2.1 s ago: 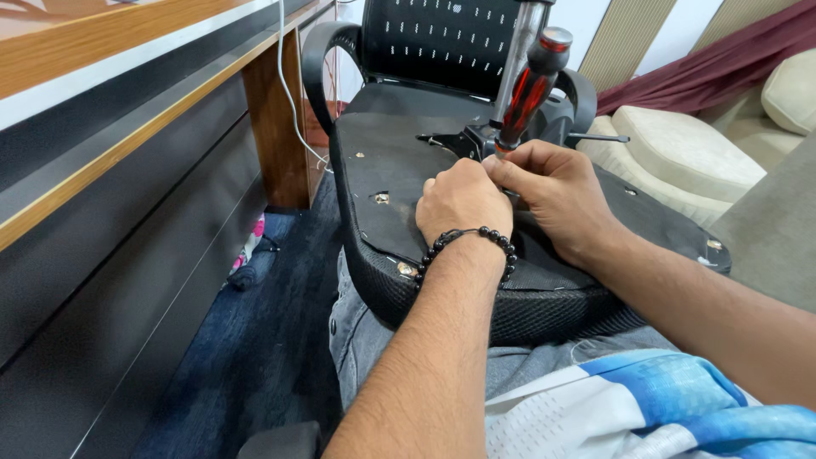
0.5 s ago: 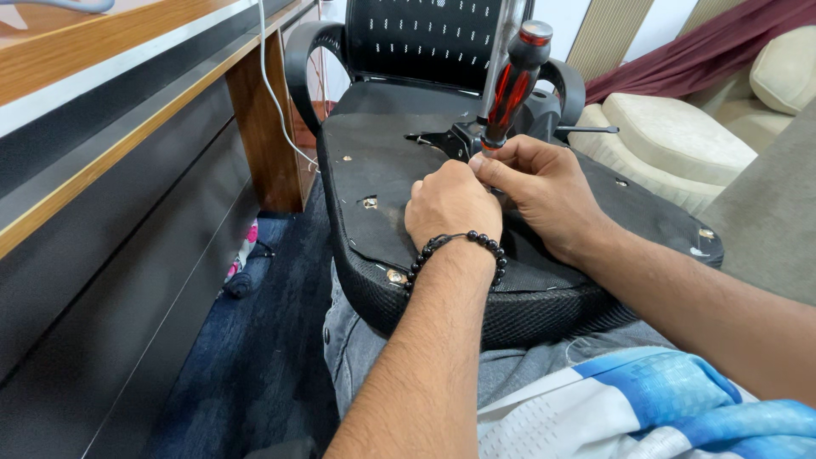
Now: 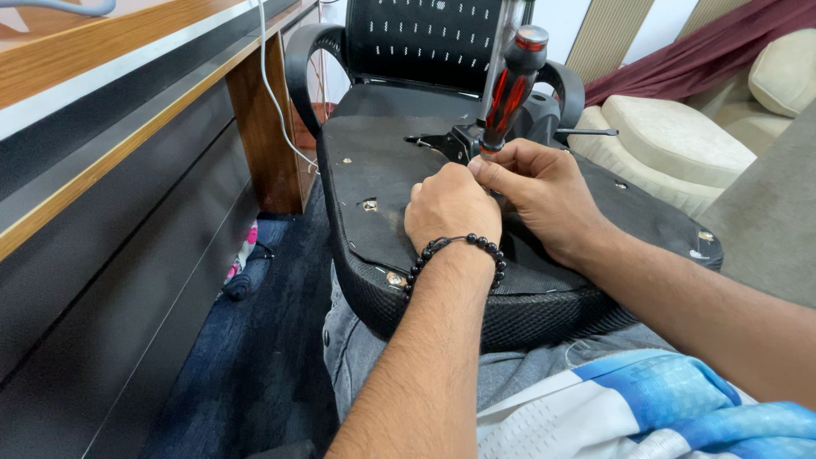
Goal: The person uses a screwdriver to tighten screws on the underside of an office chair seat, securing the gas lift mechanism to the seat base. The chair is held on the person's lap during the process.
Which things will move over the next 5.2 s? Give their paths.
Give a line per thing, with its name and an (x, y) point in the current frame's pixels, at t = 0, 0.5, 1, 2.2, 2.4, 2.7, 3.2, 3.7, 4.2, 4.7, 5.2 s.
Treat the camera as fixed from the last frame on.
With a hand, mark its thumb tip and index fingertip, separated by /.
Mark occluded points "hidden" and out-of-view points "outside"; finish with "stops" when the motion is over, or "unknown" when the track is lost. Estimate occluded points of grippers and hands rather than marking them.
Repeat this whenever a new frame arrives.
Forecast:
red and black screwdriver: (504, 107) (508, 105) (519, 103) (498, 97) (498, 97) (514, 93) (519, 98) (532, 103) (511, 97) (520, 103) (527, 104)
left hand: (485, 186)/(471, 198) (475, 170)/(464, 192) (478, 179)/(468, 193) (483, 175)/(462, 188) (486, 172)/(464, 190) (485, 177)/(466, 187) (488, 170)/(473, 187) (490, 168)/(466, 189) (488, 171)/(468, 191) (488, 179)/(467, 188) (491, 179)/(480, 183)
right hand: (481, 168)/(479, 176) (482, 167)/(476, 173) (486, 155)/(470, 165) (482, 158)/(471, 155) (484, 156)/(470, 159) (489, 151)/(474, 152) (487, 155)/(475, 163) (485, 153)/(473, 148) (486, 156)/(475, 162) (492, 153)/(493, 153) (492, 152)/(494, 149)

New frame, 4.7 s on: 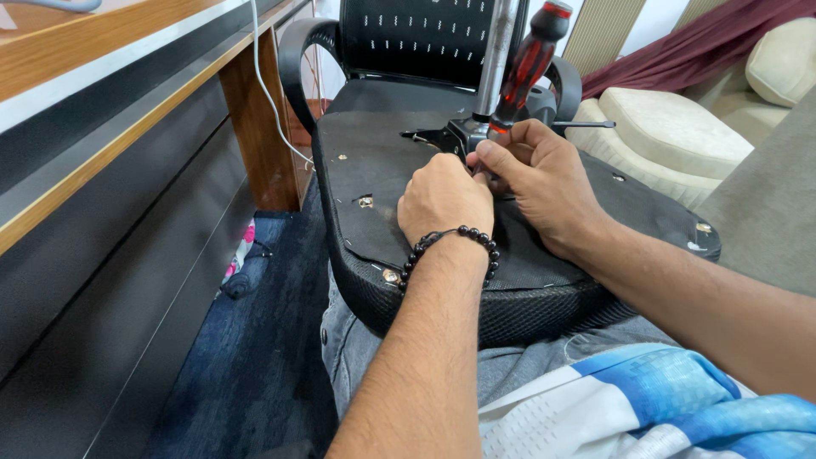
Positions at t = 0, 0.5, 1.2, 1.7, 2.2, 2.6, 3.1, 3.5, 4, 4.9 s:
red and black screwdriver: (516, 91) (523, 91) (512, 97) (499, 85) (516, 90) (557, 106) (550, 101) (548, 104) (532, 106) (537, 96)
left hand: (485, 170)/(464, 180) (487, 170)/(476, 174) (482, 170)/(470, 179) (481, 159)/(465, 183) (485, 169)/(471, 183) (489, 176)/(474, 184) (490, 170)/(489, 169) (493, 169)/(488, 175) (486, 175)/(478, 178) (492, 171)/(477, 181)
right hand: (488, 143)/(490, 143) (488, 142)/(490, 139) (480, 152)/(487, 147) (480, 144)/(464, 143) (486, 139)/(490, 150) (525, 111)/(513, 120) (516, 125)/(543, 117) (521, 119)/(517, 125) (524, 127)/(530, 102) (527, 120)/(527, 100)

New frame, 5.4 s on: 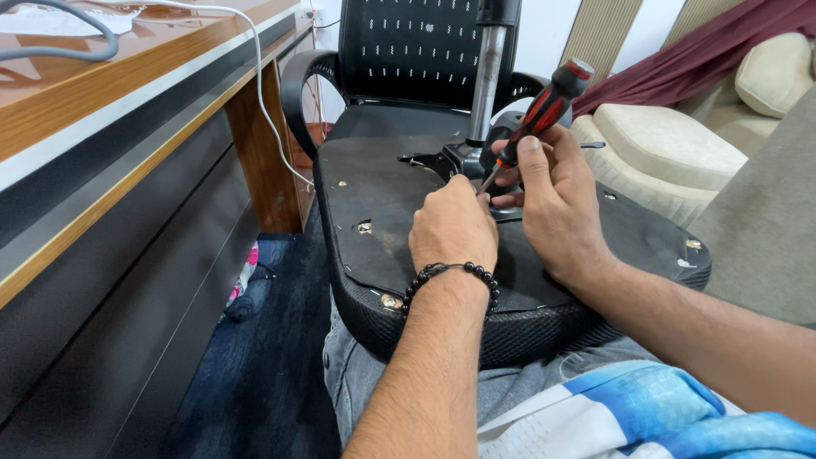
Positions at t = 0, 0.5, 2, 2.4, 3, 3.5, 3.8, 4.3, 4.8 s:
red and black screwdriver: (529, 128) (526, 126) (532, 134) (514, 123) (504, 132) (531, 134) (509, 120) (464, 121) (480, 112)
right hand: (527, 142)/(516, 131) (519, 142)/(515, 126) (510, 146)/(514, 132) (520, 140)/(514, 120) (505, 152)/(503, 124) (497, 159)/(497, 143) (486, 166)/(474, 157) (464, 179)/(449, 181) (463, 172)/(470, 174)

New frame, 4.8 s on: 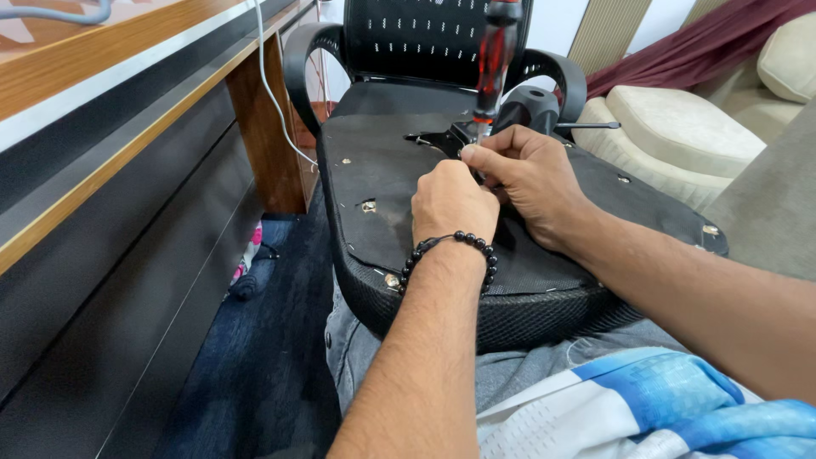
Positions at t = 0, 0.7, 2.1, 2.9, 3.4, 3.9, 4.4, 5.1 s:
red and black screwdriver: (488, 87) (485, 89) (482, 91) (509, 91) (513, 97) (521, 107) (520, 104) (501, 94)
left hand: (486, 188)/(473, 188) (477, 181)/(464, 179) (493, 189)/(479, 194) (489, 168)/(476, 187) (488, 172)/(477, 185) stops
right hand: (469, 150)/(476, 153) (472, 155)/(473, 156) (483, 150)/(466, 143) stops

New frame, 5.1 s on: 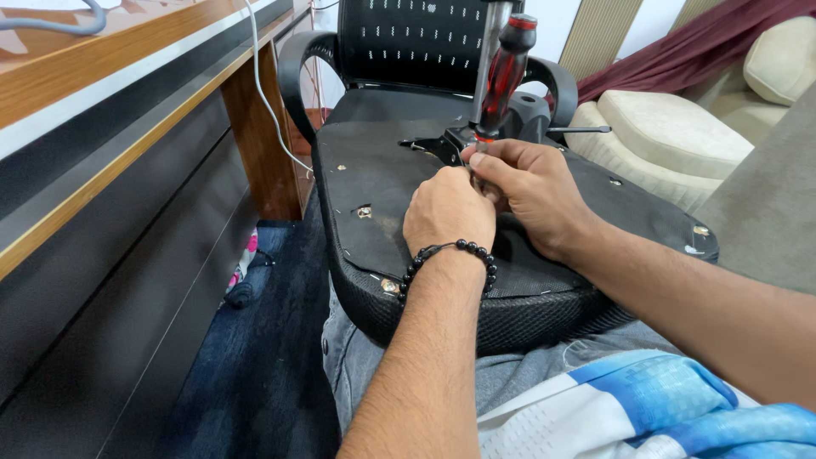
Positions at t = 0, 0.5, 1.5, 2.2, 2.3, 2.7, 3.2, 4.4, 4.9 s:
red and black screwdriver: (496, 102) (505, 105) (507, 103) (517, 108) (524, 109) (502, 107) (495, 105) (513, 103) (504, 104)
left hand: (488, 180)/(475, 191) (479, 182)/(475, 192) (465, 189)/(463, 192) (473, 190)/(464, 194) (479, 188)/(471, 198) (483, 192)/(469, 194) (470, 186)/(465, 192) (485, 187)/(479, 192) (492, 195)/(472, 199)
right hand: (478, 159)/(465, 160) (473, 160)/(484, 170) (489, 130)/(480, 137) (507, 127)/(506, 130) (503, 128)/(508, 128) (514, 128)/(496, 125) (491, 139)/(491, 132) (515, 123)/(493, 130) (510, 127)/(479, 140)

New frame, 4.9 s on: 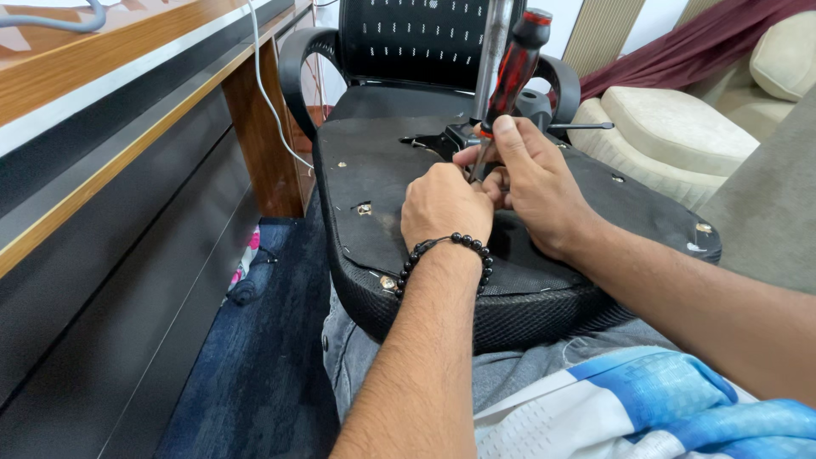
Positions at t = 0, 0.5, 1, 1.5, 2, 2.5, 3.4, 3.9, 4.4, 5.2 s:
red and black screwdriver: (502, 97) (522, 99) (507, 94) (520, 101) (523, 102) (509, 99) (525, 97) (537, 111) (517, 107) (521, 100)
left hand: (490, 189)/(470, 194) (482, 180)/(471, 185) (478, 177)/(466, 185) (488, 185)/(466, 190) (466, 186)/(465, 186) (485, 188)/(466, 183) (477, 184)/(468, 187) (477, 180)/(467, 187) (481, 181)/(464, 185) (470, 180)/(469, 187)
right hand: (509, 120)/(478, 134) (490, 135)/(496, 121) (506, 132)/(497, 121) (500, 128)/(510, 126) (509, 124)/(514, 122) (510, 122)/(488, 117) (515, 117)/(515, 120) (498, 125)/(507, 122) (490, 136)/(510, 114) (507, 126)/(508, 122)

